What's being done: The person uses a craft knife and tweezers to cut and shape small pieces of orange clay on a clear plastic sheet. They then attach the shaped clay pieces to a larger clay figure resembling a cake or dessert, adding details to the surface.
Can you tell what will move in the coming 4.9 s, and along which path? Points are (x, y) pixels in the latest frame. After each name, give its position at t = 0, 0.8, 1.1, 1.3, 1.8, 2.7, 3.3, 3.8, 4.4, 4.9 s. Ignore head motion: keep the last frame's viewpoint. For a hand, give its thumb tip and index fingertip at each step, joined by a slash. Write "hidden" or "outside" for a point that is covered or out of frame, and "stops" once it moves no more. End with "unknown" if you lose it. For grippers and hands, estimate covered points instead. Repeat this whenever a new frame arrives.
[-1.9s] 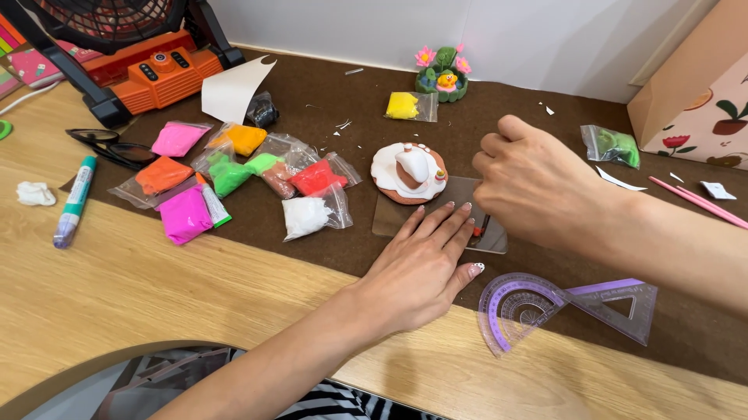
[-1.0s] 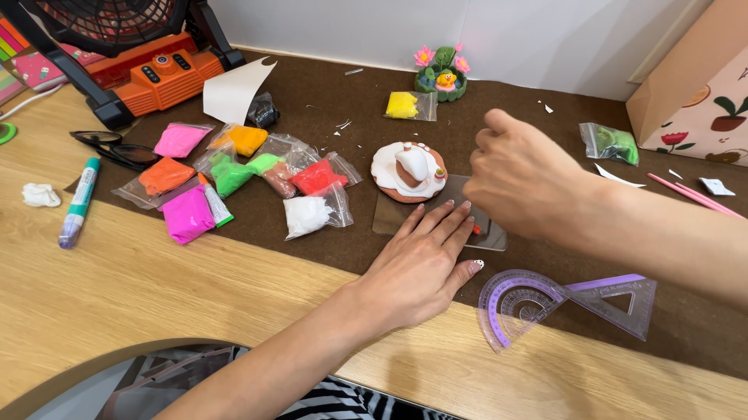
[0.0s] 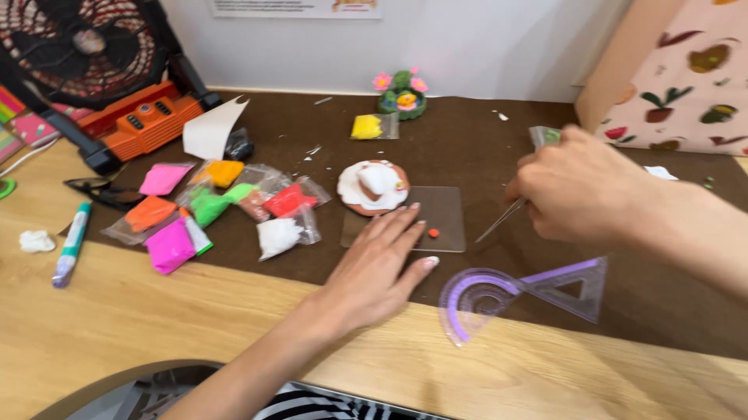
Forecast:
metal tweezers: (501, 219) (545, 246) (546, 249) (547, 235) (570, 174) (595, 266) (584, 264) (542, 291) (537, 276) (534, 278)
purple protractor: (476, 301) (476, 301) (476, 301) (476, 301) (476, 301) (496, 292) (490, 283) stops
purple triangle ruler: (573, 287) (573, 287) (573, 287) (573, 287) (573, 287) (562, 287) (569, 305) stops
left hand: (433, 261)/(424, 222) (453, 253)/(438, 222) (455, 248)/(446, 213) (433, 250)/(427, 217) (400, 309)/(401, 278) (486, 316)/(492, 276) (477, 305)/(485, 267) (470, 309)/(487, 279) (466, 309)/(485, 278) (469, 309)/(493, 268)
right hand: (547, 202)/(510, 200) (574, 248)/(541, 244) (573, 251)/(541, 246) (569, 243)/(548, 238) (585, 207)/(543, 224) (557, 283)/(547, 273) (609, 269)/(576, 252) (547, 297)/(539, 283) (543, 279)/(538, 272) (549, 279)/(531, 269)

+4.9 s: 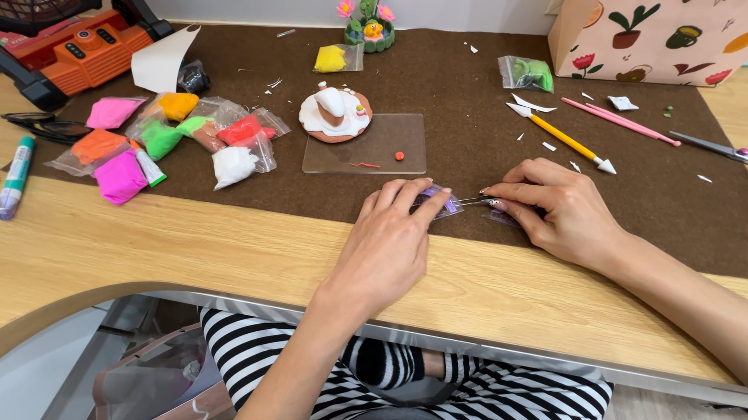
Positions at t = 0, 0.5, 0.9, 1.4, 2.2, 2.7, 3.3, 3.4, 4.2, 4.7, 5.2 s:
metal tweezers: (485, 201) (487, 201) (487, 202) (488, 200) (491, 201) (494, 189) (494, 186) (492, 188) (467, 156) (465, 174) (464, 175)
small orange clay disc: (399, 155) (399, 155) (399, 155) (399, 155) (399, 155) (399, 155) (396, 161) (395, 162) (419, 159) (422, 172) (423, 173)
purple protractor: (441, 203) (438, 201) (439, 202) (439, 202) (440, 203) (414, 206) stops
left hand: (419, 229)/(445, 190) (419, 231)/(448, 197) (419, 231)/(447, 197) (419, 231)/(447, 198) (420, 230)/(443, 195) (391, 166)/(401, 136) (389, 162)/(400, 153) (389, 161)/(399, 156) (413, 165)/(426, 156) (420, 183)/(439, 169) (419, 183)/(439, 171)
right hand: (499, 201)/(483, 192) (500, 201)/(486, 193) (499, 201)/(485, 194) (499, 201)/(486, 194) (505, 200)/(490, 194) (509, 192)/(497, 184) (507, 191)/(494, 184) (506, 194)/(493, 184) (484, 162)/(467, 152) (485, 177)/(471, 168) (484, 177)/(470, 166)

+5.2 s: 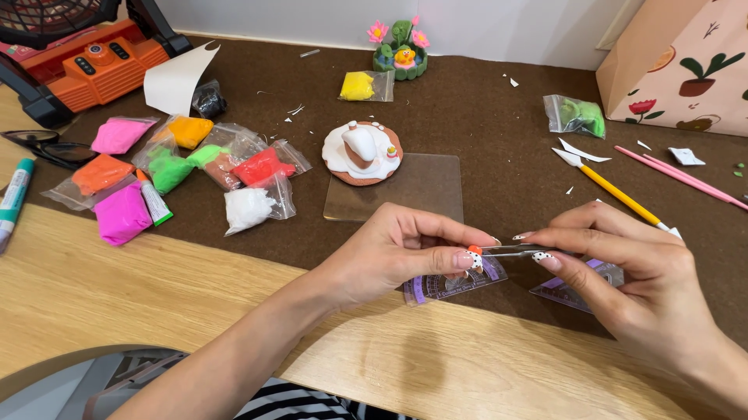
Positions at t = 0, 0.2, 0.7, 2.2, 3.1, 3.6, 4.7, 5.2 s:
metal tweezers: (520, 251) (521, 250) (642, 258) (593, 219) (593, 222) (588, 238) (581, 248) (580, 248)
small orange clay disc: (475, 250) (474, 249) (474, 250) (483, 263) stops
left hand: (470, 263)/(492, 244) (470, 263)/(492, 244) (471, 266)/(491, 245) (480, 278)/(503, 260) stops
right hand: (546, 257)/(528, 241) (548, 258)/(529, 243) (655, 244)/(612, 204) (543, 235)/(544, 234) (552, 238)/(550, 236) (544, 256)/(554, 249) (537, 270)/(547, 257) (535, 267)/(549, 259)

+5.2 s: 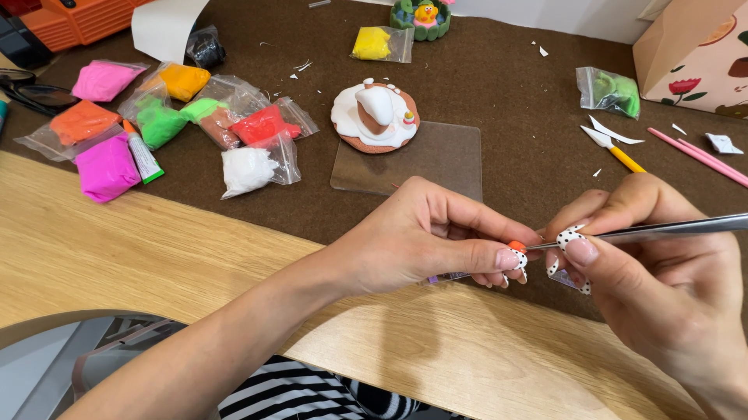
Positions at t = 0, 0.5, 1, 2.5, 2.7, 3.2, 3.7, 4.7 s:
metal tweezers: (637, 233) (637, 232) (635, 233) (637, 288) (636, 298) stops
small orange clay disc: (517, 246) (517, 247) (518, 247) (513, 229) stops
left hand: (514, 257)/(537, 242) (514, 257)/(538, 242) (514, 259)/(538, 243) (513, 248)/(533, 227) stops
right hand: (578, 252)/(596, 244) (579, 252)/(593, 242) (580, 249)/(590, 245) (568, 271)/(602, 277) (557, 274)/(591, 283) (552, 272)/(586, 284) (555, 271)/(589, 283) (565, 275)/(600, 285)

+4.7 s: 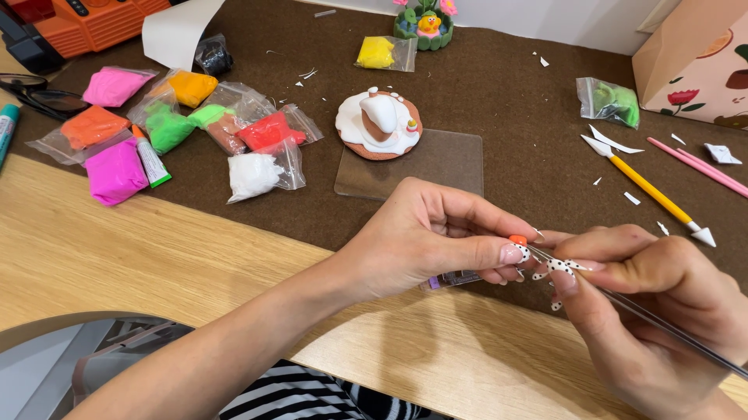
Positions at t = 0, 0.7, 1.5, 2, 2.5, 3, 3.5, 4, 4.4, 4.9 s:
metal tweezers: (636, 309) (633, 308) (632, 309) (704, 218) (594, 209) (590, 194) (566, 209) (566, 210) (604, 196) (589, 237)
small orange clay disc: (518, 240) (514, 240) (512, 242) (530, 246) (539, 238) (520, 235) (522, 254) (509, 260) (502, 252) (512, 234)
left hand: (514, 254)/(535, 236) (512, 255)/(533, 236) (513, 254)/(535, 237) (508, 257)/(523, 243) (489, 230)/(509, 227) (488, 222)/(508, 221) (501, 237)/(513, 244) (500, 237)/(515, 244) (495, 233)/(510, 240) (466, 182)/(486, 180)
right hand: (567, 282)/(602, 292) (562, 278)/(593, 288) (561, 279)/(595, 288) (651, 158)/(643, 156) (632, 188)/(611, 167) (614, 160)/(651, 128) (597, 162)/(610, 157) (596, 159)/(604, 154) (643, 138)/(643, 131) (582, 191)/(585, 163)

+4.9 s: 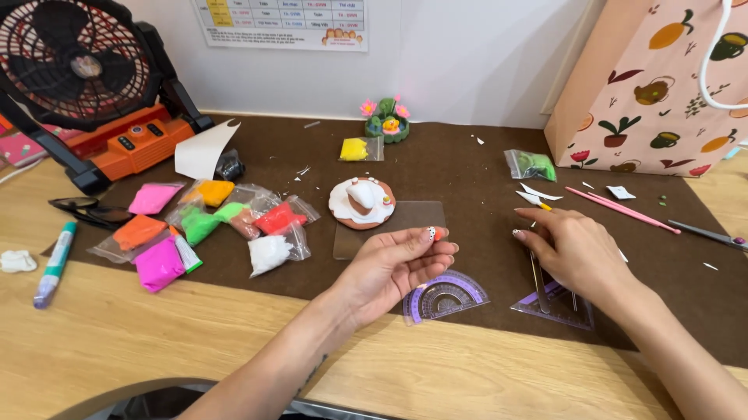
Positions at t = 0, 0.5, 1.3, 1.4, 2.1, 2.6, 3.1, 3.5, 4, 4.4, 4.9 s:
small orange clay disc: (449, 263) (451, 249) (459, 259) (458, 259) (457, 253) (407, 221) (405, 214) (402, 230) (399, 246) (393, 242) (393, 242)
left hand: (429, 237)/(445, 234) (445, 251)/(456, 254) (453, 258)/(475, 271) (454, 259)/(478, 272) (429, 252)/(440, 245) (274, 265)/(285, 258) (329, 256)/(337, 242) (420, 236)/(443, 220) (365, 263)/(394, 242) (343, 271)/(377, 245) (339, 262)/(367, 241)
right hand: (520, 233)/(520, 212) (454, 264)/(452, 237) (464, 270)/(464, 256) (464, 270)/(464, 258) (462, 270)/(460, 256) (420, 241)/(414, 229) (529, 232)/(516, 213) (574, 264)/(549, 247) (571, 263)/(547, 247) (545, 259)/(518, 242) (555, 271)/(537, 266)

